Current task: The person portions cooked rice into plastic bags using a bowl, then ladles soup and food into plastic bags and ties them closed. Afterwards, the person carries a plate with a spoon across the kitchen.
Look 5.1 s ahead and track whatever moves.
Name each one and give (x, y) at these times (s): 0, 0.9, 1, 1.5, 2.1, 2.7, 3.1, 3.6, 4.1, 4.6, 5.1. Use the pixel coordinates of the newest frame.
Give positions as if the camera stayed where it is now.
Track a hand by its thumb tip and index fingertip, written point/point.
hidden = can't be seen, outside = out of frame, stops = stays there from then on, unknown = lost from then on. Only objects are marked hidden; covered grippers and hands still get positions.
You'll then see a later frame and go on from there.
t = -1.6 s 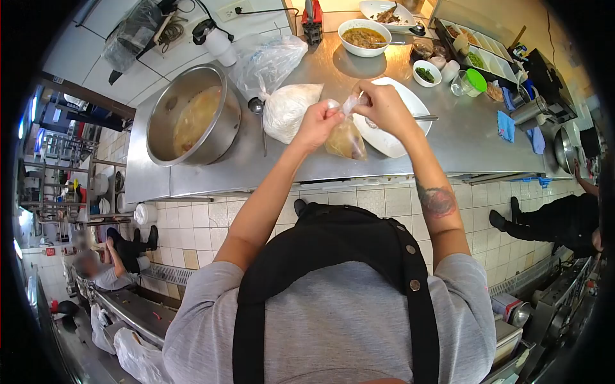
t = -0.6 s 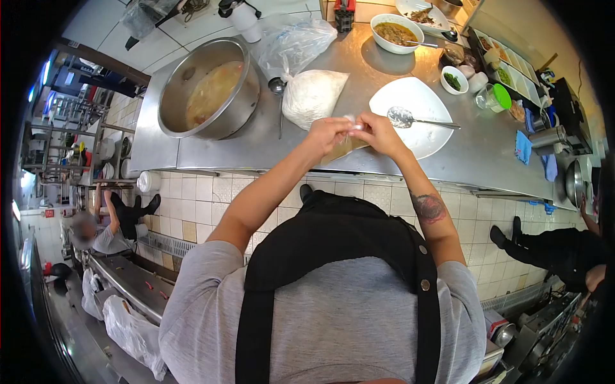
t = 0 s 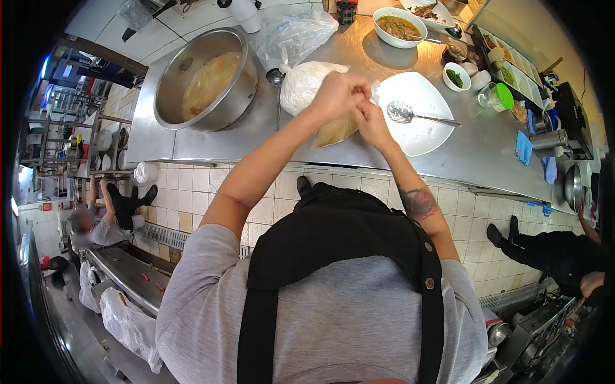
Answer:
small plastic bag of yellowish soup: (335, 132) (357, 70) (352, 77) (377, 66) stops
clear plastic bag with blue print: (300, 35) (297, 28) (300, 27) (307, 9) (366, 58) (389, 118) (446, 146) (426, 146) (426, 107) (406, 33) (367, 25)
left hand: (361, 97)/(366, 96) (282, 43)/(271, 34) (288, 40)/(272, 31) outside (376, 43)/(392, 49) (398, 104)/(401, 101) (406, 174)/(404, 181) (433, 137)/(427, 144) (422, 101)/(414, 99) (396, 37)/(399, 30) (354, 31)/(340, 34)
right hand: (351, 107)/(350, 105) (357, 52)/(357, 56) (357, 64)/(355, 64) (465, 101)/(471, 85) (521, 148)/(524, 150) (450, 136)/(449, 122) (440, 101)/(447, 110) (423, 114)/(425, 107) (430, 92)/(423, 92) (413, 28)/(408, 24) (390, 29)/(375, 14)

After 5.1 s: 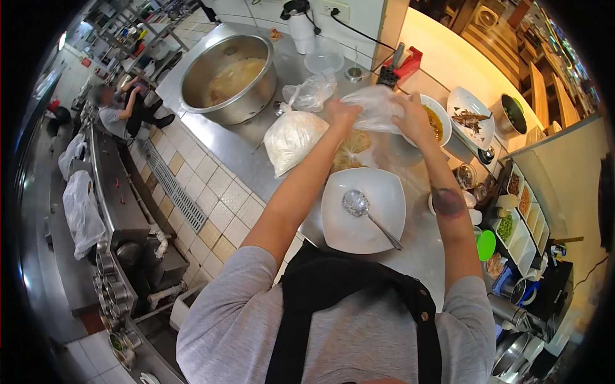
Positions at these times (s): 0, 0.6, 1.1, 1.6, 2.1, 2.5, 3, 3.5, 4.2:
clear plastic bag with blue print: (374, 108) (375, 108) (370, 106) (368, 107) (367, 113) (369, 111) (362, 114) stops
small metal spoon: hidden (430, 142) (445, 127) (429, 135) (436, 138) (436, 132) (381, 115) (380, 113) (432, 147)
left hand: (359, 107)/(348, 103) (359, 112)/(347, 114) (350, 119)/(346, 119) (365, 116)/(355, 119) (361, 114)/(361, 114) (371, 112)/(371, 114) (351, 112)/(351, 113) (362, 116)/(349, 114) (359, 125)/(357, 125)
right hand: (396, 123)/(390, 101) (434, 144)/(441, 144) (453, 130)/(453, 134) (441, 136)/(441, 143) (448, 142)/(447, 149) (447, 137)/(446, 144) (392, 126)/(392, 122) (401, 122)/(403, 125) (443, 151)/(444, 154)

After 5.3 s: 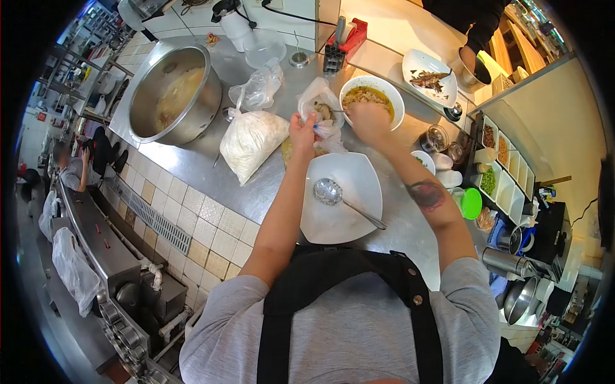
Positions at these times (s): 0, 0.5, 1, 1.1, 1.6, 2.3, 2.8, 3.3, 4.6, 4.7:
small metal spoon: (334, 110) (331, 111) (393, 111) (389, 118) (397, 115) (325, 109) (326, 107) (391, 105) (341, 100) (328, 98)
left hand: (314, 113)/(309, 112) (320, 118)/(310, 113) (320, 121)/(309, 114) (321, 122)/(311, 115) (322, 118)/(310, 111) (318, 116)/(303, 105) (323, 115)/(309, 104) (323, 118)/(308, 110) stops
right hand: (354, 115)/(357, 115) (351, 123)/(351, 121) (403, 117)/(407, 120) (400, 120)/(402, 123) (411, 124)/(411, 132) (343, 117)/(343, 114) (350, 121)/(350, 119) (403, 111)/(404, 110) (357, 104)/(359, 106) (344, 107)/(346, 106)

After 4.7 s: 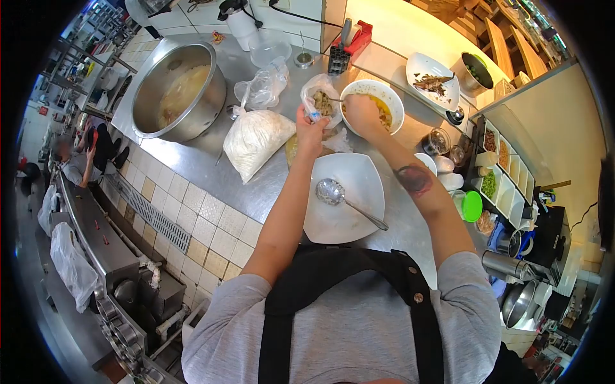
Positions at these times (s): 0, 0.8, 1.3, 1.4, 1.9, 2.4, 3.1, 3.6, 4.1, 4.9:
small metal spoon: (333, 99) (391, 128) (400, 116) (396, 125) (387, 132) (393, 111) (332, 99) (385, 123) (390, 134) (392, 119)
round white bowl of meat stew: (374, 108) (374, 108) (374, 108) (374, 108) (367, 112) (367, 111) (368, 112) (368, 112) (368, 112) (364, 117)
right hand: (348, 108)/(351, 106) (406, 132)/(405, 131) (417, 123)/(417, 123) (409, 126)/(411, 127) (396, 135)/(396, 141) (408, 117)/(406, 123) (351, 108)/(348, 103) (403, 131)/(401, 130) (400, 136)/(400, 137) (409, 121)/(410, 127)

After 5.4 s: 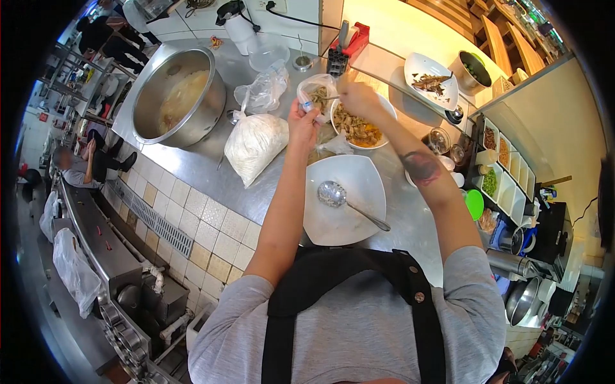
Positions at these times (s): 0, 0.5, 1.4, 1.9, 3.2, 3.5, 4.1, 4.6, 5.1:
clear plastic bag with blue print: (317, 95) (316, 99) (318, 99) (318, 97) (315, 85) (312, 73) (418, 207) (475, 270) (476, 270)
small metal spoon: (331, 98) (375, 98) (384, 141) (386, 136) (361, 87) (393, 135) hidden hidden (427, 158)
left hand: (319, 109)/(307, 96) (318, 112)/(304, 96) (320, 114)/(308, 97) (319, 114)/(306, 97) (297, 45)/(294, 48) (300, 20)/(297, 22) (468, 110)/(464, 121) (506, 236)/(504, 223) (486, 252)/(483, 244)
right hand: (346, 97)/(348, 98) (398, 107)/(395, 104) (395, 139)/(392, 142) (399, 138)/(398, 146) (386, 94)/(385, 93) (406, 128)/(410, 127) (489, 198)/(485, 194) (509, 291)/(510, 286) (499, 299)/(511, 277)

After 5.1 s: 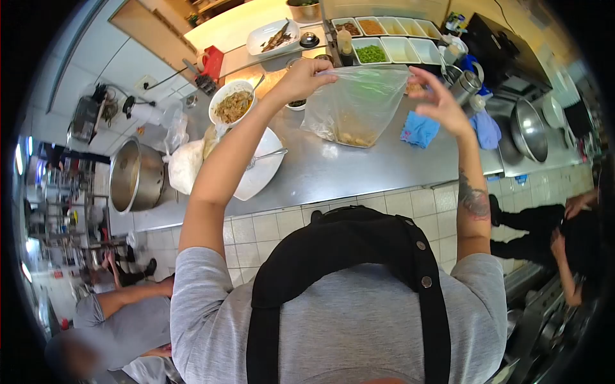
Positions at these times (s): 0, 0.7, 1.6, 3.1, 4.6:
clear plastic bag with blue print: (356, 106) (323, 102) (340, 106) (354, 103) (348, 124)
left hand: (335, 82)/(330, 81) (363, 132)/(338, 104) (356, 71)/(352, 80) (352, 94)/(359, 94) (323, 160)/(315, 156)
right hand: (415, 105)/(412, 79) (308, 110)/(301, 89) (360, 51)/(355, 47) (358, 83)/(349, 69) (366, 111)/(370, 89)

